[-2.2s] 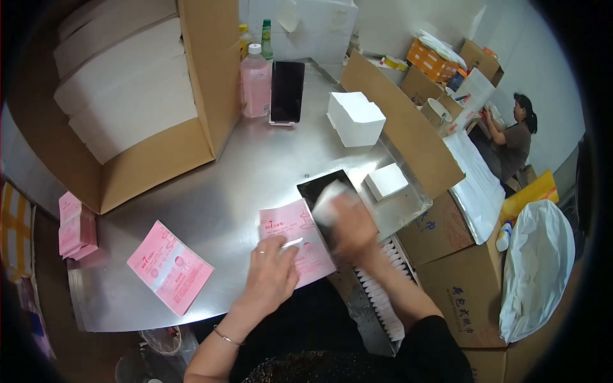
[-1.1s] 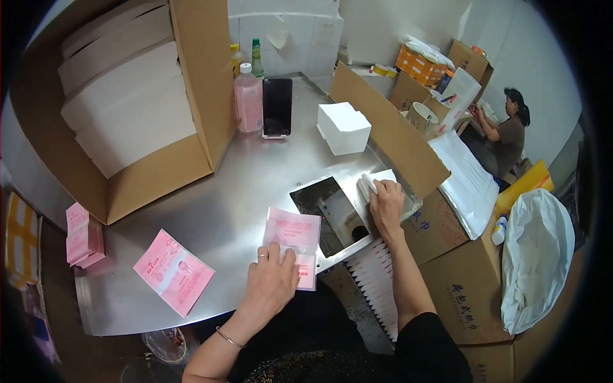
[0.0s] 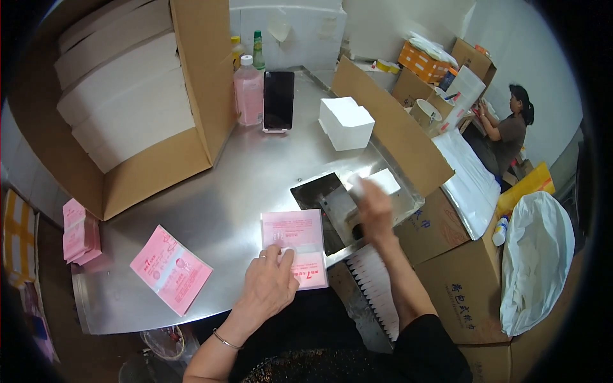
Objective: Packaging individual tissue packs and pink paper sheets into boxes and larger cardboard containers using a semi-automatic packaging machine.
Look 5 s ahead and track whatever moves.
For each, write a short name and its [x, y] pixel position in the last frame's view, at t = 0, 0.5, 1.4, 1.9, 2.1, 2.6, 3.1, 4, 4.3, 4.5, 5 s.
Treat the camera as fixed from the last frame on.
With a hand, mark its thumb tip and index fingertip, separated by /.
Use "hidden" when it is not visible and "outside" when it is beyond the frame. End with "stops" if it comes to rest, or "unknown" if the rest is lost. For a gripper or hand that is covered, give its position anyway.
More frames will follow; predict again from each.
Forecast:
pink tissue wrapper: [294, 249] [321, 214] [354, 239] hidden hidden hidden hidden hidden hidden hidden hidden
pink tissue wrapper: [171, 269] [171, 269] [262, 239] [276, 221] [271, 248] [283, 240] [278, 219] [345, 218] hidden hidden hidden
pink tissue wrapper: hidden hidden [167, 270] [167, 270] [167, 270] [167, 270] [167, 270] [175, 252] [172, 253] [178, 249] [174, 248]
tall double stack of white tissues: [346, 123] [346, 123] [346, 123] [346, 123] [346, 123] [346, 123] [346, 123] [346, 123] [337, 123] [349, 132] [366, 167]
short stack of white tissues: [383, 183] [383, 183] [383, 183] [383, 183] [383, 183] [383, 183] [383, 183] [376, 97] hidden hidden hidden
left hand: [293, 273]/[285, 252] [247, 282]/[250, 265] [260, 267]/[269, 250] [293, 266]/[273, 234] [279, 265]/[267, 236] [290, 263]/[278, 244] [288, 268]/[278, 229] [174, 271]/[168, 262] [173, 275]/[170, 270] [175, 273]/[173, 264] [168, 268]/[167, 262]
right hand: [359, 206]/[355, 192] [317, 217]/[318, 211] [378, 189]/[377, 183] [276, 246]/[274, 238] [327, 223]/[328, 210] [379, 191]/[379, 183] [276, 237]/[273, 225] [374, 106]/[376, 107] [340, 101]/[345, 108] [332, 102]/[339, 110] [387, 134]/[390, 130]

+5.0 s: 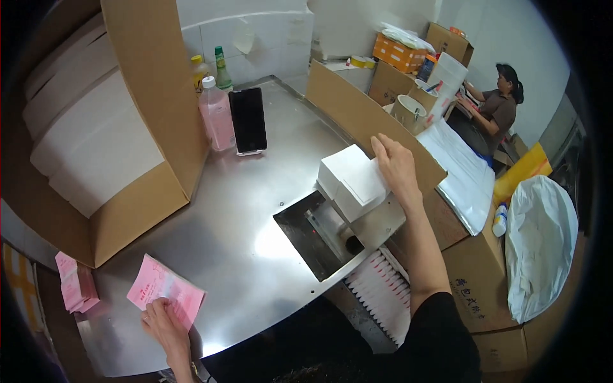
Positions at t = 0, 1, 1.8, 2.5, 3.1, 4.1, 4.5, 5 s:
pink tissue wrapper: [166, 292] [268, 281] [270, 276] [273, 254] [333, 235] hidden hidden hidden
pink tissue wrapper: hidden [164, 297] [164, 297] [164, 297] [164, 289] [258, 269] [276, 274] [284, 277]
left hand: [165, 309]/[163, 302] [270, 292]/[269, 289] [285, 296]/[267, 271] [283, 298]/[272, 263] [175, 307]/[169, 296] [274, 289]/[257, 266] [284, 293]/[267, 278] [288, 298]/[279, 278]
right hand: [372, 142]/[375, 136] [364, 197]/[364, 186] [356, 200]/[361, 192] [274, 266]/[271, 256] [359, 196]/[363, 194] [355, 205]/[359, 194] [363, 197]/[365, 189] [364, 202]/[361, 186]

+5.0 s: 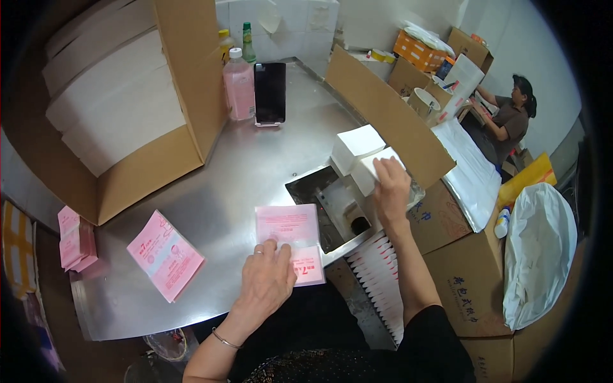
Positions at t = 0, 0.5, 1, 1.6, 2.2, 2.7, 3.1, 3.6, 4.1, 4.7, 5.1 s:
pink tissue wrapper: [289, 244] [286, 246] [291, 246] [291, 246] [283, 240] [336, 210] [336, 210] hidden hidden hidden hidden
pink tissue wrapper: [166, 256] [166, 256] [166, 256] [166, 256] [166, 256] [162, 252] [229, 241] [282, 238] [274, 237] [287, 244] [311, 210]
folded white tissue wad: [380, 163] [410, 147] [380, 163] [376, 166] hidden hidden hidden hidden hidden hidden hidden
folded white tissue wad: hidden hidden hidden hidden hidden hidden [374, 165] [280, 264] hidden hidden hidden
folded white tissue wad: hidden hidden hidden hidden hidden hidden hidden hidden [381, 163] [291, 247] hidden
left hand: [291, 268]/[284, 246] [281, 272]/[272, 244] [282, 272]/[275, 246] [283, 271]/[274, 244] [281, 267]/[274, 231] [171, 271]/[168, 263] [234, 272]/[235, 260] [279, 272]/[270, 244] [282, 262]/[267, 234] [281, 267]/[276, 239] [262, 273]/[264, 249]
right hand: [373, 181]/[371, 165] [399, 174]/[398, 153] [373, 169]/[375, 169] [378, 176]/[375, 166] [281, 255]/[272, 240] [351, 189]/[355, 180] [373, 173]/[374, 171] [302, 267]/[291, 257] [362, 185]/[365, 172] [316, 256]/[304, 244] [309, 209]/[310, 209]

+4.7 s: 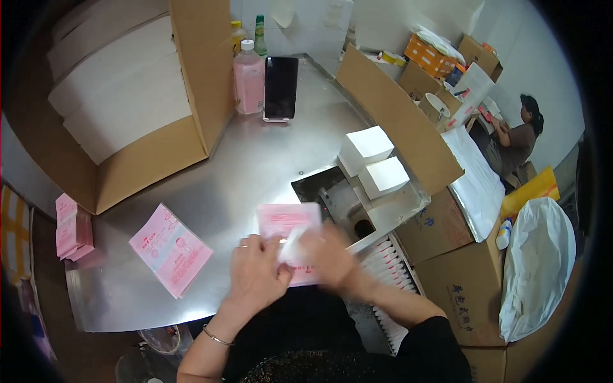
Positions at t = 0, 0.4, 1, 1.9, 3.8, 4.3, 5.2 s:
pink tissue wrapper: [290, 243] [315, 209] [347, 211] hidden hidden hidden hidden
pink tissue wrapper: [170, 250] [170, 250] [195, 233] [292, 242] hidden [340, 225] hidden
banded bundle of pink wrappers: [69, 225] [69, 225] [69, 225] [69, 225] [69, 225] [70, 228] [160, 281]
folded white tissue wad: hidden hidden [377, 170] [337, 193] hidden hidden hidden
left hand: [282, 266]/[279, 237] [262, 271]/[266, 247] [206, 264]/[206, 245] [288, 267]/[289, 247] [129, 230]/[117, 215] [92, 236]/[65, 223] [150, 263]/[160, 261]
right hand: [319, 257]/[307, 244] [313, 207]/[314, 207] [377, 180]/[379, 176] [344, 215]/[340, 198] [338, 215]/[337, 211] [274, 270]/[265, 263] [186, 281]/[191, 274]

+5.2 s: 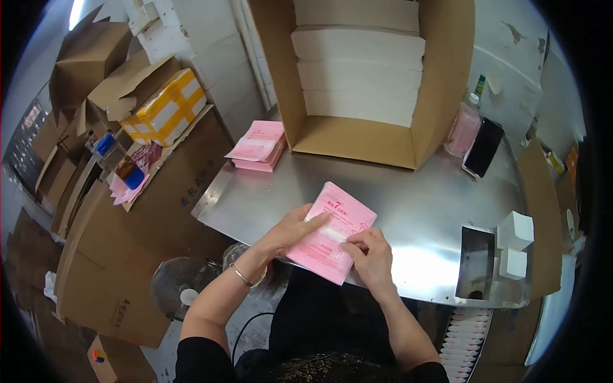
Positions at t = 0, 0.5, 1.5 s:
banded bundle of pink wrappers: [331, 232] [332, 242] [338, 216]
left hand: [329, 215]/[329, 219] [330, 218]/[332, 221] [324, 214]/[323, 202]
right hand: [344, 246]/[350, 244] [361, 253]/[367, 253] [335, 256]/[342, 231]

